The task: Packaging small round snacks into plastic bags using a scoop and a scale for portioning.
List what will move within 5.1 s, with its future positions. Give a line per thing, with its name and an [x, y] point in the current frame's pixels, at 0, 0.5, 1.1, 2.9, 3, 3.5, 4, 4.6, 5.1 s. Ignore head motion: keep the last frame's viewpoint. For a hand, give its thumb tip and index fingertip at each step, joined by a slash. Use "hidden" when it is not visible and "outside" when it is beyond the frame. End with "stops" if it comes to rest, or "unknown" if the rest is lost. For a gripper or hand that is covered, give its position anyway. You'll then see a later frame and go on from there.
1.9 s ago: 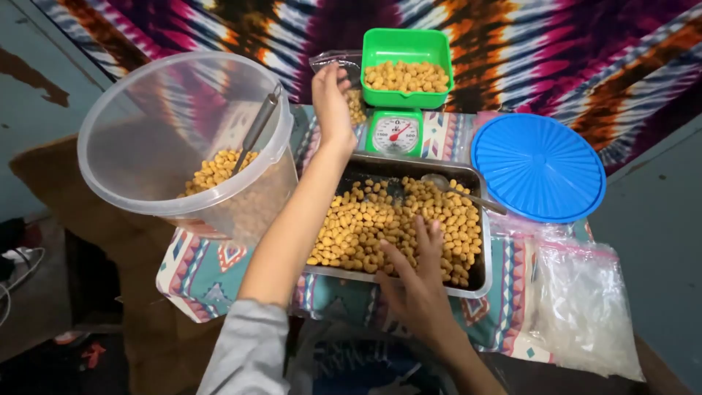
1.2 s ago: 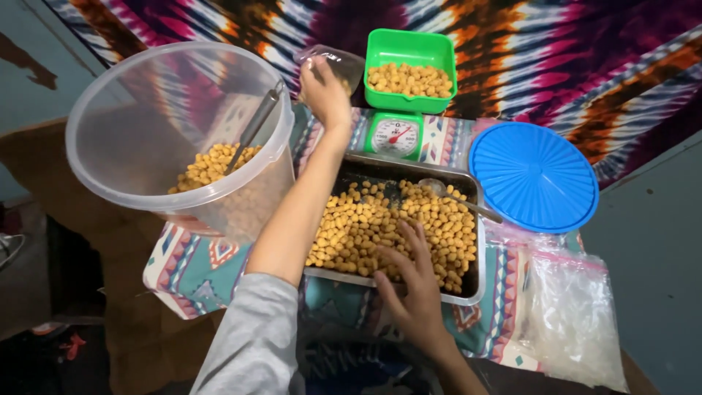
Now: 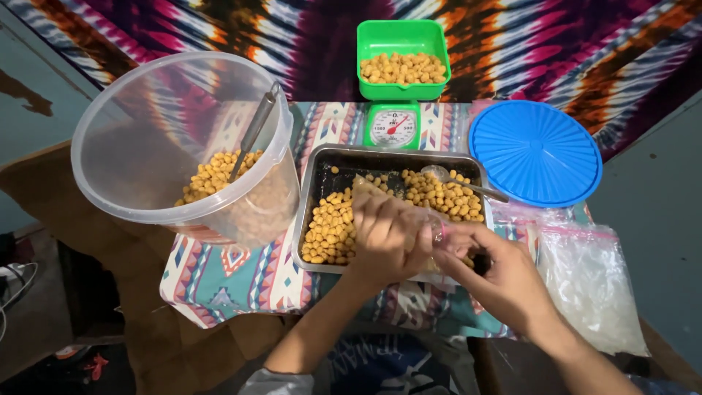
clear zip bag for snacks: [408, 225] [417, 247] [420, 251] [72, 149] [39, 139] [166, 158] [207, 138] [193, 139] [198, 123]
left hand: [425, 230]/[415, 220] [424, 228]/[424, 222] [429, 213]/[421, 249] [51, 200]/[43, 136] outside/[26, 127] [179, 166]/[150, 127] [194, 144]/[183, 109] [199, 90]/[198, 82] [155, 39]/[156, 64]
right hand: [439, 257]/[439, 235] [432, 251]/[422, 260] [418, 252]/[437, 269] unknown

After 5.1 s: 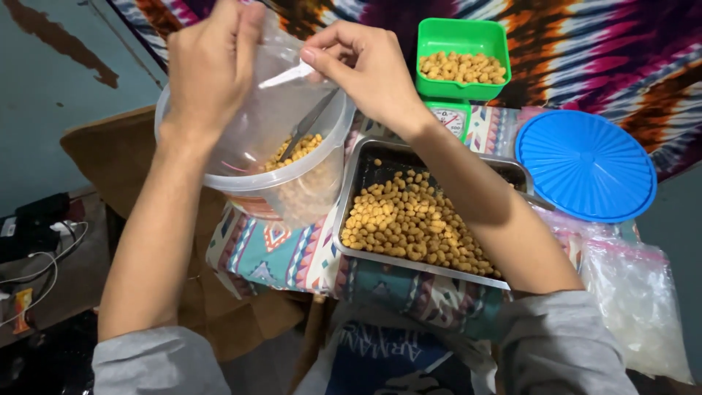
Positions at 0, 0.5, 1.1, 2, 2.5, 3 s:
clear zip bag for snacks: [280, 93] [290, 64] [284, 54] [303, 52] [442, 103] [695, 196]
left hand: [255, 11]/[249, 35] [259, 55]/[234, 57] outside outside/[197, 11] unknown
right hand: [302, 54]/[304, 55] outside/[340, 3] outside/[333, 28] outside/[409, 9] [533, 53]/[554, 69] outside

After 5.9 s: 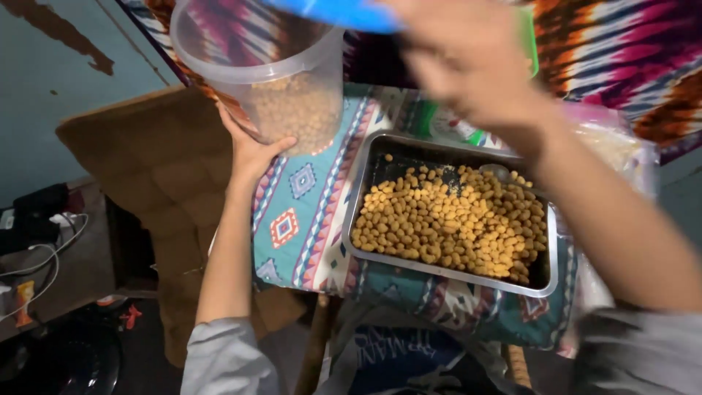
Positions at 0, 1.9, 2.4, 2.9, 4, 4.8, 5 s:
large clear plastic tub: [272, 71] [290, 74] stops
round blue lid: [335, 11] [284, 23] stops
bunch of pink-zip plastic bags: [609, 154] [609, 154] [609, 154] [609, 154] [611, 157] [633, 147] [621, 151]
left hand: [294, 136]/[214, 101] [259, 127]/[223, 112] [373, 176]/[351, 187] [346, 175]/[331, 180] [334, 204]/[326, 212] [466, 205]/[467, 191] [580, 194]/[554, 197]

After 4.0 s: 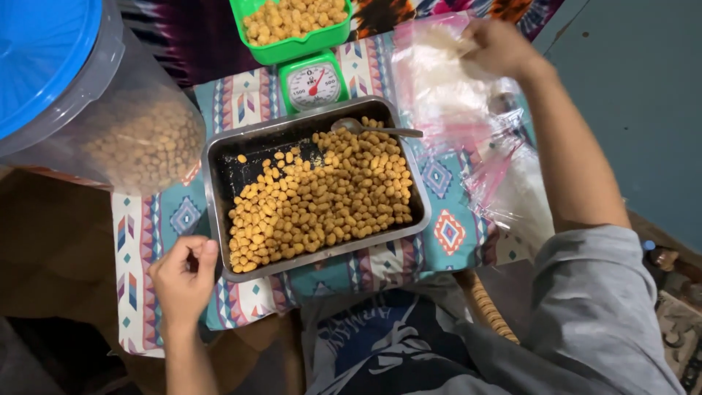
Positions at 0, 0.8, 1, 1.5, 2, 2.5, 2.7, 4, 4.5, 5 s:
bunch of pink-zip plastic bags: [450, 79] [465, 61] [453, 72] [454, 76] [471, 88] [489, 111] [497, 110] [433, 132] [432, 126] [415, 128]
left hand: [211, 242]/[210, 251] [314, 203]/[323, 178] [412, 145]/[416, 140] [442, 83]/[442, 74] [412, 69]/[411, 45] [476, 48]/outside [430, 92]/[408, 25] [386, 111]/[390, 115] [373, 109]/[381, 108] [336, 103]/[342, 97]
right hand: [468, 60]/[463, 46] [499, 37]/[504, 38] [502, 38]/[498, 38] [509, 29]/[500, 15] [525, 115]/[539, 58] [504, 89]/[523, 83] [525, 81]/[539, 60] [495, 92]/[509, 102] [524, 58]/[541, 77] [621, 19]/[616, 39]

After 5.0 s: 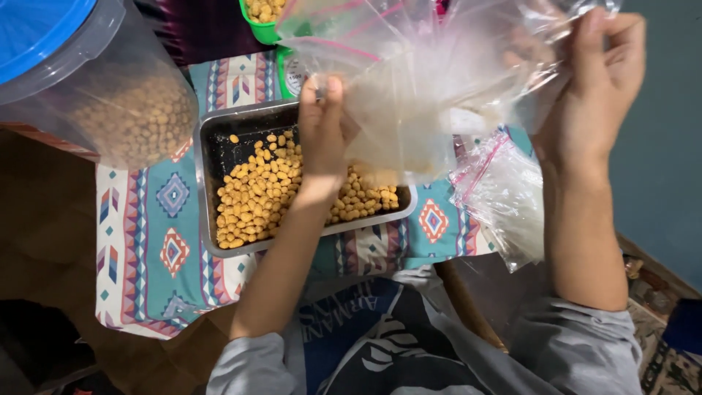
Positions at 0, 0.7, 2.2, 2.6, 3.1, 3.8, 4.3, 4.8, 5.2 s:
bunch of pink-zip plastic bags: [411, 93] [425, 99] [433, 118] [606, 160] [534, 198] [529, 132] [511, 169] [515, 226] [502, 251]
left hand: [335, 82]/[340, 79] [381, 82]/[387, 94] [396, 91]/[385, 68] [431, 179]/[448, 174] [495, 232]/[462, 210] [507, 173]/[461, 117] [492, 201]/[454, 139] [499, 223]/[496, 188] [481, 243]/[471, 226]
right hand: [595, 16]/[592, 36] [487, 74]/[496, 76] [447, 101]/[453, 102] [612, 137]/[595, 122] [512, 181]/[515, 145] [525, 155]/[529, 125] [509, 180]/[521, 146] [531, 137]/[552, 100] [457, 104]/[460, 81]

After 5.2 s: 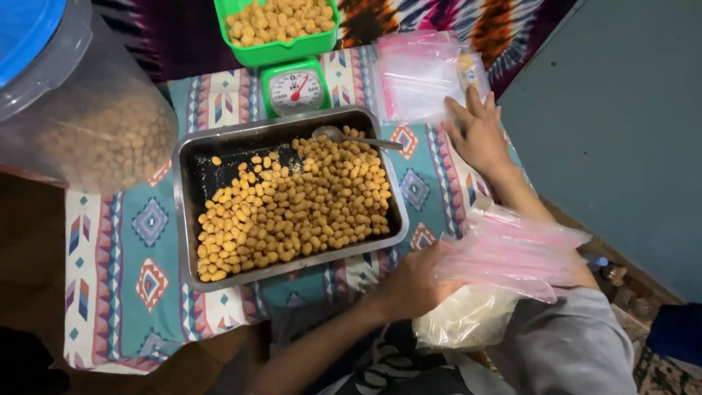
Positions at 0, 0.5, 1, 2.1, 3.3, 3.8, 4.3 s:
large clear plastic tub: [82, 104] [82, 104] [82, 104] [29, 129] [8, 112] stops
bunch of pink-zip plastic bags: [491, 280] [477, 250] [486, 168] [478, 182] stops
left hand: [470, 275]/[459, 258] [461, 243]/[441, 217] [466, 157]/[441, 132] [105, 139]/outside [362, 284]/[352, 203] [289, 303]/[290, 193] [242, 123]/[244, 89]
right hand: [444, 124]/[446, 100] [433, 120]/[441, 78] [497, 149]/[499, 140] [363, 224]/[357, 216] [425, 233]/[390, 145] [385, 237]/[344, 147] [561, 162]/[531, 118]

